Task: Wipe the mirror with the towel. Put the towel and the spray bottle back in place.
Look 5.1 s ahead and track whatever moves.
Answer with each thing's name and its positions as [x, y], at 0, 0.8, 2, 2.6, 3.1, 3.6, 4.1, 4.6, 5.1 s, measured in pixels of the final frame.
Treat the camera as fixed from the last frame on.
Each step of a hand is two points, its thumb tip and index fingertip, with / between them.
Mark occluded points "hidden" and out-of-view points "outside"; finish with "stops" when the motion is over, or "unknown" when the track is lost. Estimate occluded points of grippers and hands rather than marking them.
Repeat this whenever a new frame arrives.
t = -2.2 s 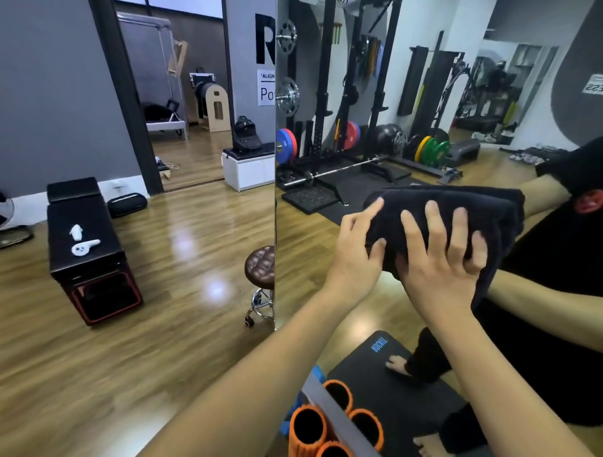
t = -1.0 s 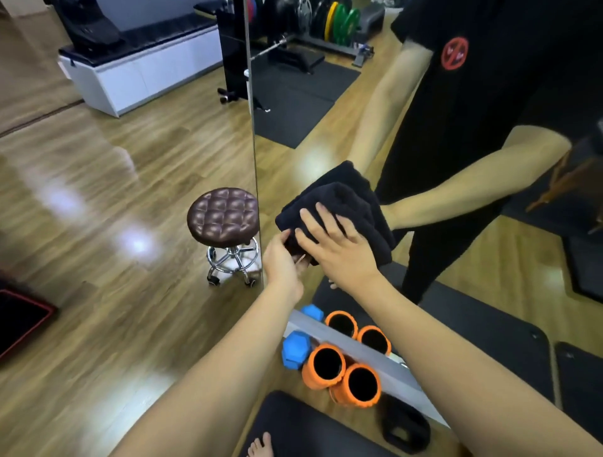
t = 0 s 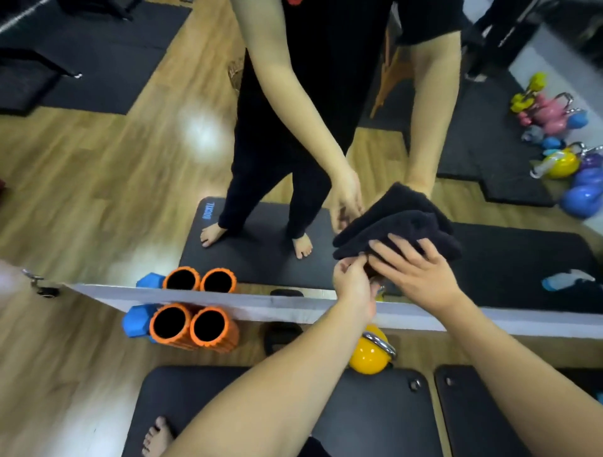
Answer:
black towel: [396, 239] [339, 245] [208, 230] [533, 248] outside outside outside outside outside
left hand: [366, 256]/[365, 254] [304, 260]/[307, 245] [195, 227]/[208, 240] [515, 264]/[510, 263] [570, 269]/[576, 253] outside outside outside outside
right hand: [393, 255]/[373, 246] [334, 251]/[360, 254] [209, 252]/[220, 245] [535, 261]/[546, 258] outside outside outside outside outside

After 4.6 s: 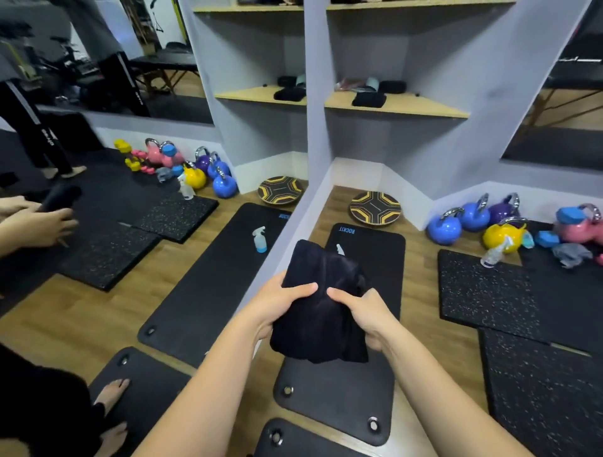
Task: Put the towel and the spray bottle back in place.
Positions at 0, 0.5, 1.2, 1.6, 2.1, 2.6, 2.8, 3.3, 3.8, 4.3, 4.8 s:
black towel: [320, 303] [352, 238] [377, 203] [377, 200] [374, 206] [363, 239] [359, 244] [360, 252] [372, 196] [393, 109] [407, 98]
spray bottle with blue liquid: [340, 251] [340, 251] [340, 251] [340, 251] [340, 251] [340, 251] [341, 256] [341, 259] [350, 206] [366, 118] [376, 87]
left hand: [317, 287]/[316, 278] [340, 211]/[342, 221] [336, 185]/[335, 192] [338, 189]/[336, 195] [343, 203]/[341, 205] [344, 239]/[342, 243] [343, 245]/[338, 249] [342, 248]/[341, 251] [352, 189]/[350, 191] [378, 81]/[372, 92] [387, 49]/[386, 55]
right hand: [325, 293]/[327, 291] [367, 223]/[366, 223] [383, 192]/[386, 192] [377, 194]/[380, 195] [373, 201]/[375, 200] [363, 236]/[366, 237] [359, 242]/[362, 243] [360, 251]/[363, 251] [372, 198]/[373, 194] [398, 110]/[400, 105] [387, 75]/[396, 69]

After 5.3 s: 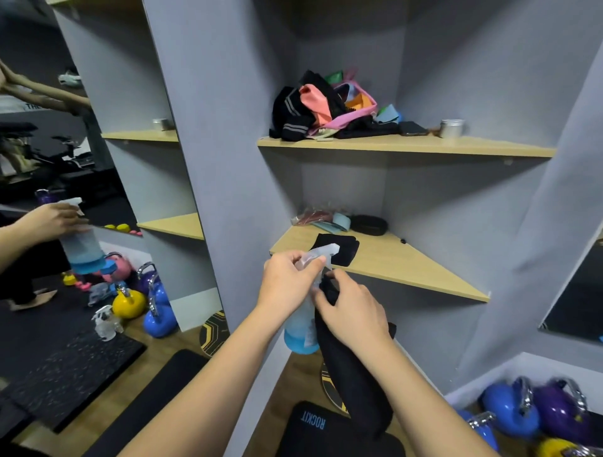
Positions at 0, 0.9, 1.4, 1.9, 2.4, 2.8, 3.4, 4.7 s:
black towel: [356, 367] [352, 238] [362, 233] [393, 250] [423, 264] [441, 265] [438, 274] [308, 198]
spray bottle with blue liquid: [304, 309] [316, 249] [321, 235] [348, 237] [399, 230] [413, 243] [412, 246] [409, 252]
left hand: [321, 255]/[312, 274] [325, 195]/[330, 201] [329, 189]/[333, 195] [361, 199]/[350, 201] [416, 204]/[406, 210] [413, 256]/[405, 235] [416, 257]/[403, 241] [302, 185]/[304, 182]
right hand: [313, 286]/[324, 283] [339, 200]/[341, 200] [343, 184]/[345, 198] [356, 210]/[369, 210] [402, 221]/[409, 227] [417, 229]/[424, 234] [424, 238]/[431, 232] [324, 197]/[318, 206]

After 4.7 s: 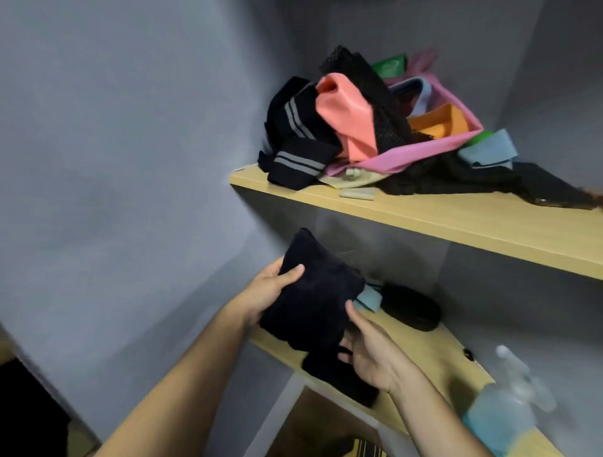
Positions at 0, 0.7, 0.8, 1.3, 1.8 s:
black towel: [311, 294] [299, 305] [296, 314] [293, 317] [292, 319]
left hand: [303, 267]/[309, 259] [285, 296]/[285, 272] [282, 314]/[282, 295] [283, 329]/[284, 312] [271, 341]/[272, 311]
right hand: [341, 302]/[328, 307] [309, 315]/[317, 303] [300, 321]/[309, 312] [286, 338]/[299, 323] [283, 341]/[291, 319]

